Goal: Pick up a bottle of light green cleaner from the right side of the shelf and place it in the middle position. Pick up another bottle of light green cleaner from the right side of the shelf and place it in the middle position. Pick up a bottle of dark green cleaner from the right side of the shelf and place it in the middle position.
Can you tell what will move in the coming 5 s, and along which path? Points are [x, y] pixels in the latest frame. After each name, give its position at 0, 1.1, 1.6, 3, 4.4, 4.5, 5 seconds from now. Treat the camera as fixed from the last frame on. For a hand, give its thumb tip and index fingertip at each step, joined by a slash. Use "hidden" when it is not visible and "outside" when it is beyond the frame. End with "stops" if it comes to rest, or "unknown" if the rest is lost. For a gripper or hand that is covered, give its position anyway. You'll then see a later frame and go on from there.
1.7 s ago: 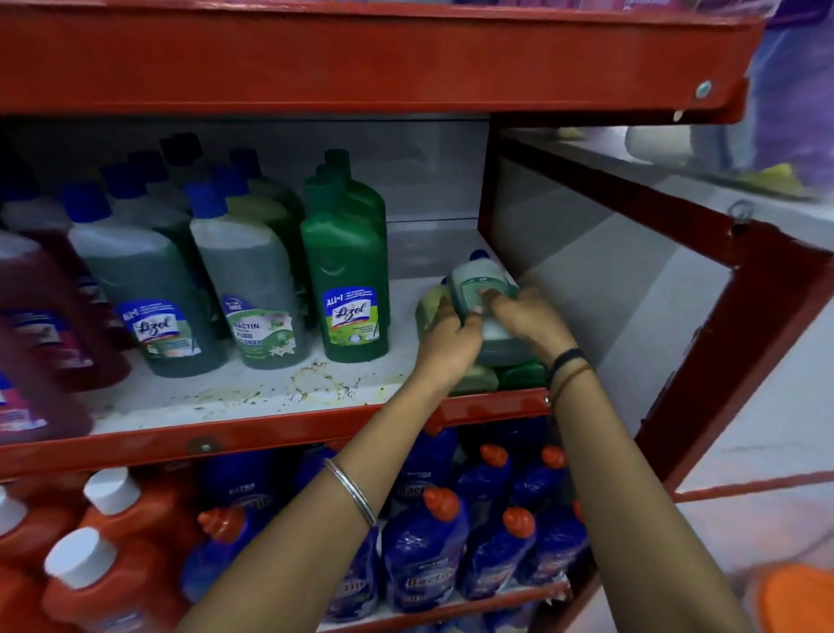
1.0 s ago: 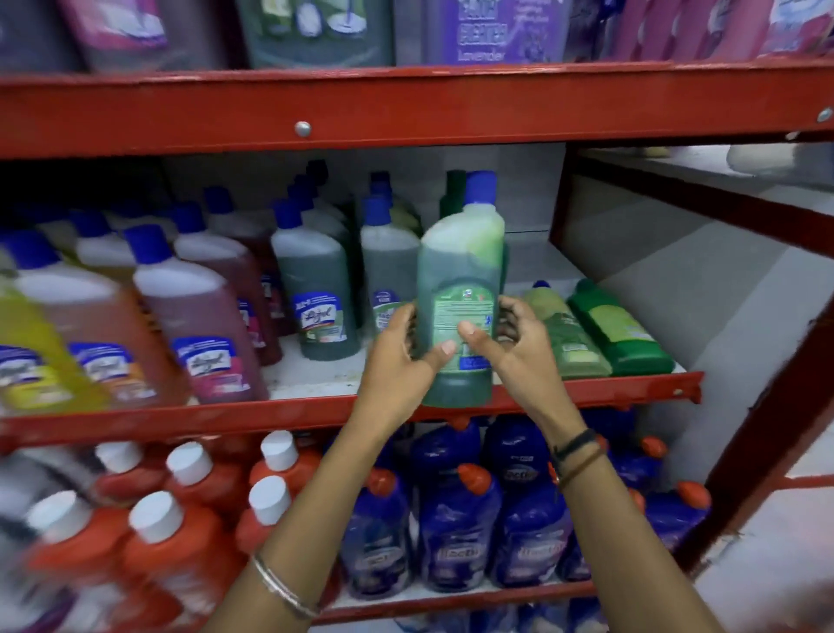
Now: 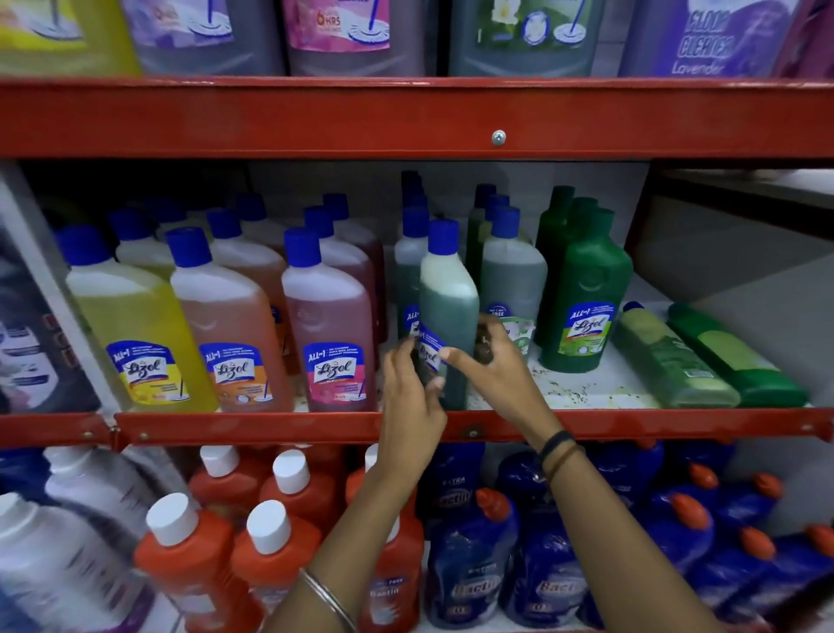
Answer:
light green Bactin bottle with blue cap: [671, 359] [672, 349] [678, 353] [550, 316] [528, 321] stops
left hand: [436, 379]/[419, 335] [630, 361]/[619, 329] [700, 345]/[665, 357] [538, 377]/[526, 359] [578, 363]/[550, 326] [642, 355]/[625, 321] [737, 362]/[703, 354]
right hand: [441, 352]/[456, 322] [683, 361]/[704, 356] [708, 351]/[710, 361] [534, 355]/[540, 334] [589, 339]/[588, 317] [652, 333]/[653, 318] [739, 348]/[737, 360]

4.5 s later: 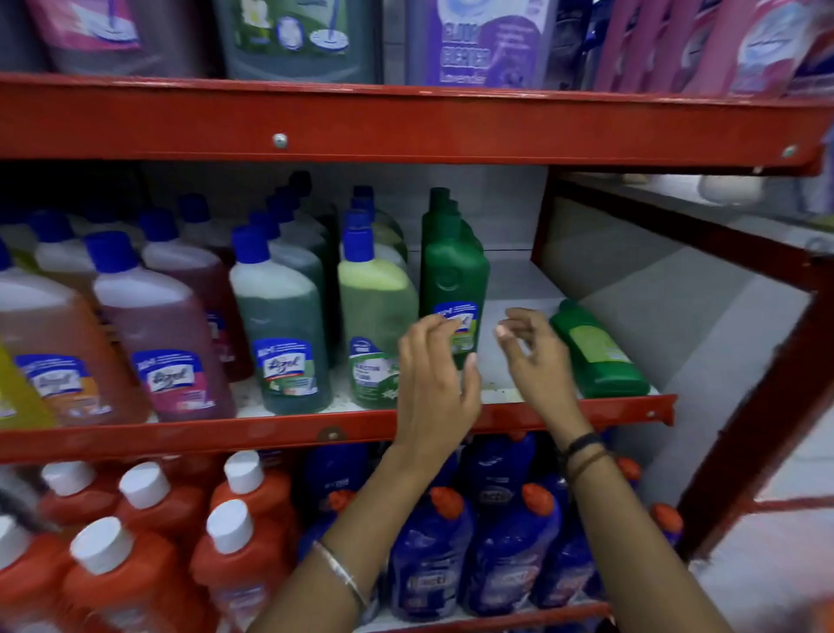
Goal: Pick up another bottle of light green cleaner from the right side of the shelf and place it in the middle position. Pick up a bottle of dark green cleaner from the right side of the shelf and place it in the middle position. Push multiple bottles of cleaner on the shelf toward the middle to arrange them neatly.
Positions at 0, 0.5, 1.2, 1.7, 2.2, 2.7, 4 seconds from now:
dark green Lizol bottle with green cap: [597, 350] [592, 349] [487, 309] [475, 314] [467, 316] [470, 320] [472, 326]
left hand: [470, 353]/[454, 321] [591, 355]/[567, 349] [474, 366]/[450, 310] [472, 389]/[449, 359] [457, 380]/[437, 328] [445, 403]/[427, 328] [329, 390]/[330, 338]
right hand: [496, 331]/[501, 316] [595, 341]/[598, 354] [486, 356]/[503, 320] [458, 345]/[484, 323] [466, 338]/[469, 314] [494, 337]/[478, 341] [419, 380]/[412, 345]

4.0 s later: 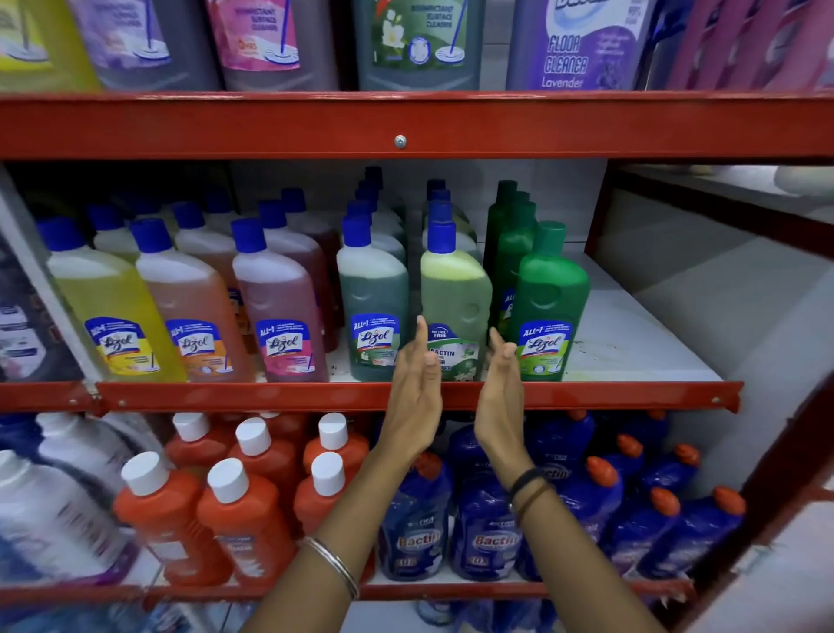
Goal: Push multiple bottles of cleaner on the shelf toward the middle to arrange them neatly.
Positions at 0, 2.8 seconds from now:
left hand: [434, 353]/[422, 313] [47, 325]/[69, 327]
right hand: [512, 347]/[490, 323] [111, 309]/[137, 341]

